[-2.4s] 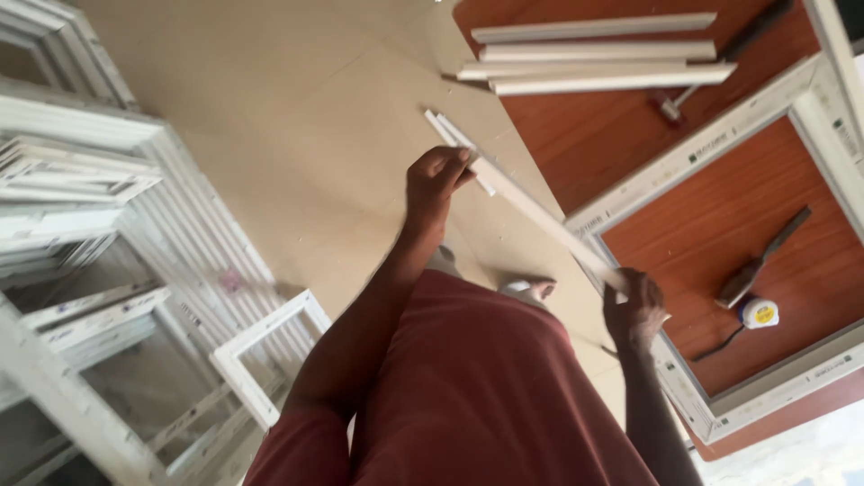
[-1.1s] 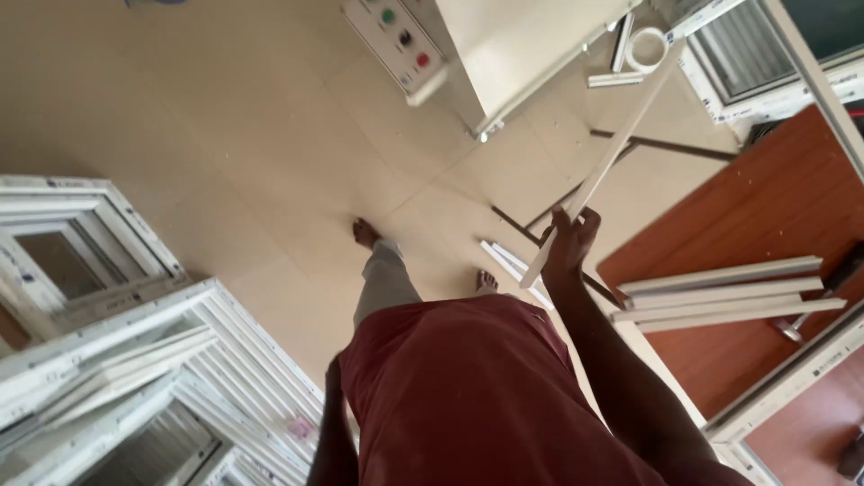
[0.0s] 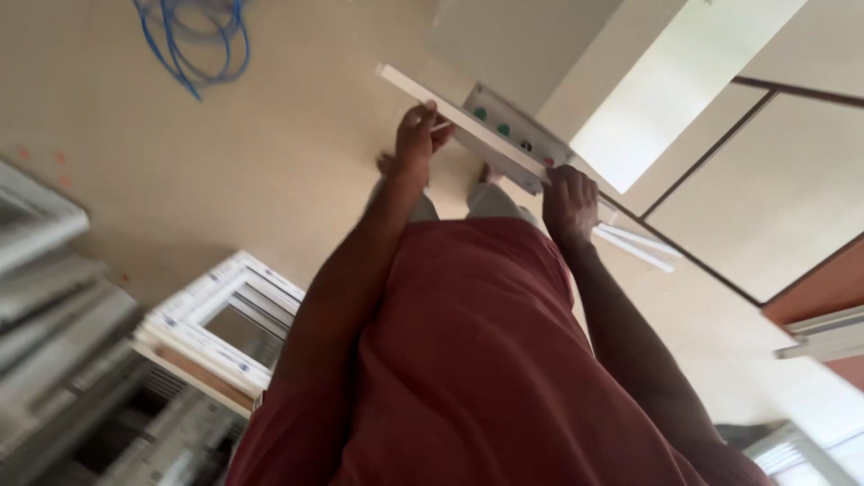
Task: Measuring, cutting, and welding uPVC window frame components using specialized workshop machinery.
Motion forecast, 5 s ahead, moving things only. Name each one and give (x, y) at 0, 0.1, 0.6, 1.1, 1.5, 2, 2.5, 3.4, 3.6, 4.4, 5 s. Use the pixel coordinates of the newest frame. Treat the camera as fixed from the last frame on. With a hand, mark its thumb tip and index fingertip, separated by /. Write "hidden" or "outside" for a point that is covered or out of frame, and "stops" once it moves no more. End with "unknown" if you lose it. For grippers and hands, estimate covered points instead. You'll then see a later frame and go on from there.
short white uPVC strip: (489, 139) (494, 127) (462, 77) outside hidden hidden hidden hidden hidden hidden hidden
left hand: (433, 102)/(434, 108) (439, 90)/(444, 102) (457, 94)/(456, 94) outside outside outside outside outside outside outside outside
right hand: (548, 180)/(551, 172) (550, 173)/(554, 162) (511, 187)/(538, 176) outside outside outside outside outside outside outside outside

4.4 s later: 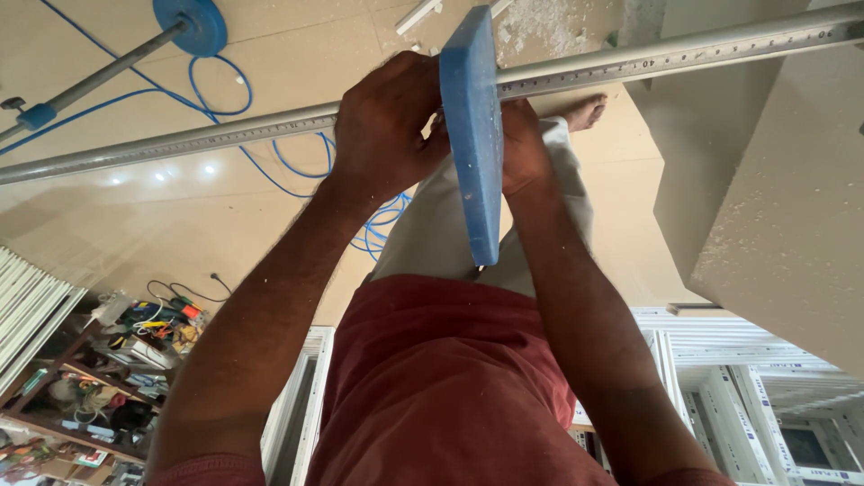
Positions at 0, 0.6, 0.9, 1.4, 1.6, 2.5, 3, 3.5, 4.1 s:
left hand: (446, 114)/(455, 89) (452, 117)/(461, 80) (447, 119)/(454, 98) (449, 117)/(451, 104) (450, 115)/(447, 109) (454, 113)/(443, 111) (465, 120)/(444, 113) (468, 123)/(444, 114) (453, 117)/(444, 115)
right hand: (494, 99)/(476, 80) (490, 103)/(474, 87) (487, 102)/(469, 58) (489, 102)/(467, 57) (489, 101)/(467, 56) (479, 108)/(464, 61) (481, 106)/(469, 51) (472, 109)/(457, 99) (491, 109)/(473, 75)

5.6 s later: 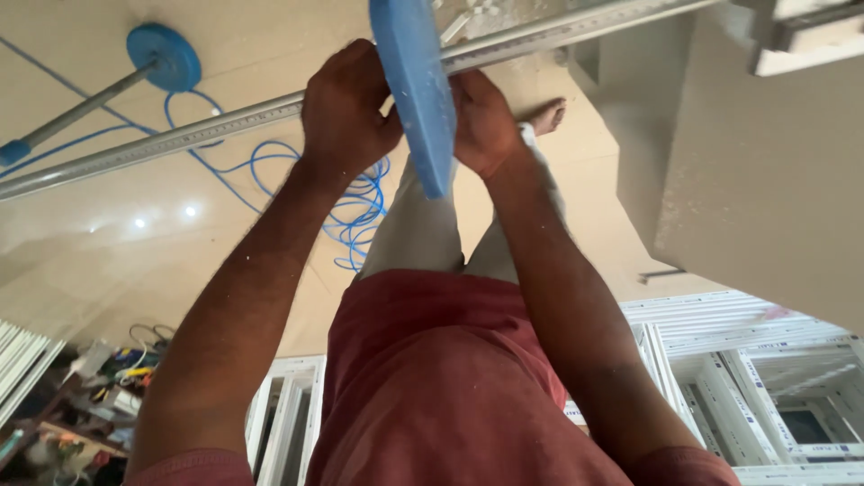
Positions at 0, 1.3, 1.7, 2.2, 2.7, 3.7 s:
blue length stop plate: (414, 84) (455, 164) stops
left hand: (411, 93)/(406, 85) (729, 347)/(751, 322) (695, 310)/(688, 280) outside outside outside
right hand: (462, 70)/(426, 72) (721, 334)/(717, 319) (841, 340)/(843, 321) outside outside outside

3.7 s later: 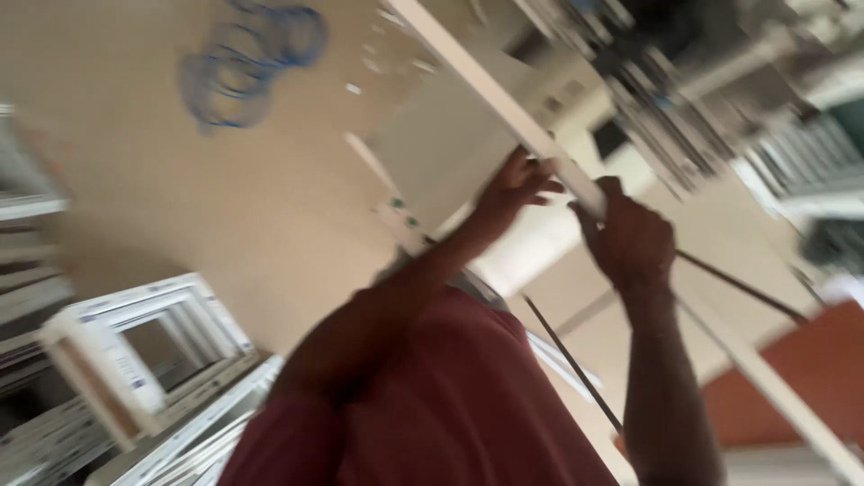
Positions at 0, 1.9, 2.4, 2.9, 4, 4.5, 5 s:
short white uPVC strip: (381, 175) (381, 175) (375, 182) (358, 207) (416, 38) outside outside
long white uPVC strip: (614, 227) hidden hidden (487, 107) (481, 164) stops
left hand: (539, 168)/(541, 146) (363, 182)/(383, 155) (376, 160)/(385, 153) (335, 191)/(350, 170) (362, 9)/outside outside outside

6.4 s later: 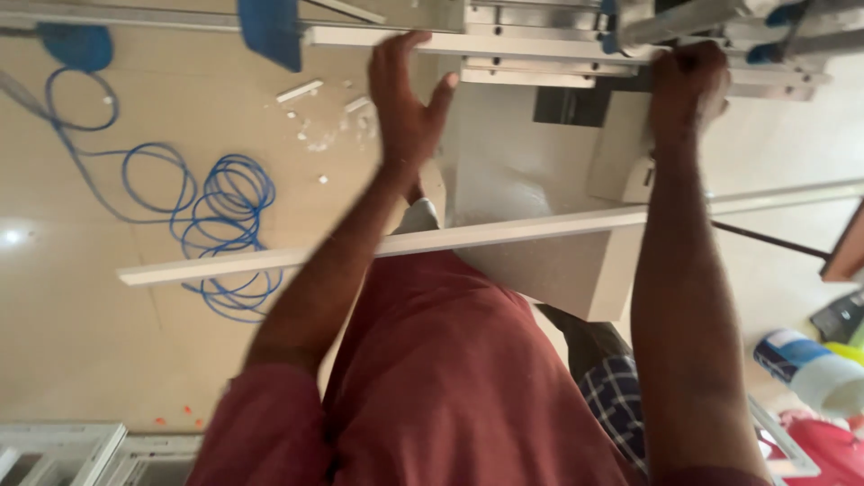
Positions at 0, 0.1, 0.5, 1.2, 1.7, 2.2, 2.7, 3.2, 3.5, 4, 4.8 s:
short white uPVC strip: (520, 47) (515, 46) (507, 47) (505, 47) (499, 43) (496, 42) (497, 43) (494, 41) (492, 37) (499, 36) (493, 32)
left hand: (455, 79)/(435, 38) (446, 73)/(421, 58) (468, 37)/(466, 44) (465, 37)/(458, 47) (460, 35)/(454, 44) (455, 33)/(448, 43) (453, 33)/(447, 44) (456, 37)/(444, 42) (440, 68)/(435, 25) (453, 37)/(454, 24) (458, 27)/(456, 15)
right hand: (659, 58)/(670, 60) (664, 61)/(676, 59) (666, 66)/(681, 62) (668, 69)/(676, 60) (664, 66)/(670, 52) (662, 62)/(666, 50) (662, 66)/(665, 55) (656, 64)/(666, 51) (652, 59)/(662, 52) (655, 61)/(665, 55) (684, 98)/(715, 68)

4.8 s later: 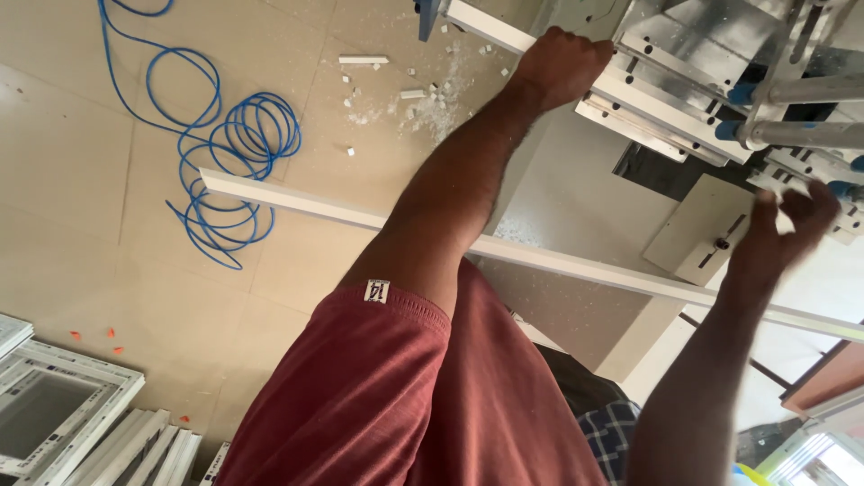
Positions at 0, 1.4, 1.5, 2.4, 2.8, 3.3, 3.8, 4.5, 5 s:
short white uPVC strip: (614, 86) (605, 78) (606, 79) (628, 85) (617, 76) (620, 91) (520, 44) (577, 65) (575, 60)
left hand: (584, 69)/(587, 59) (574, 59)/(592, 45) (575, 63)/(593, 47) (528, 53)/(520, 42) (476, 5)/(481, 11) (471, 9)/(476, 15) (458, 15)/(460, 10) (465, 2)/(480, 7) (467, 3)/(480, 10)
right hand: (764, 210)/(803, 194) (587, 341)/(591, 340) (579, 335)/(587, 333) (526, 339)/(527, 340) (546, 336)/(555, 335) (531, 334)/(547, 332) (518, 341)/(539, 338) (528, 339)/(550, 340) (532, 342)/(554, 342)

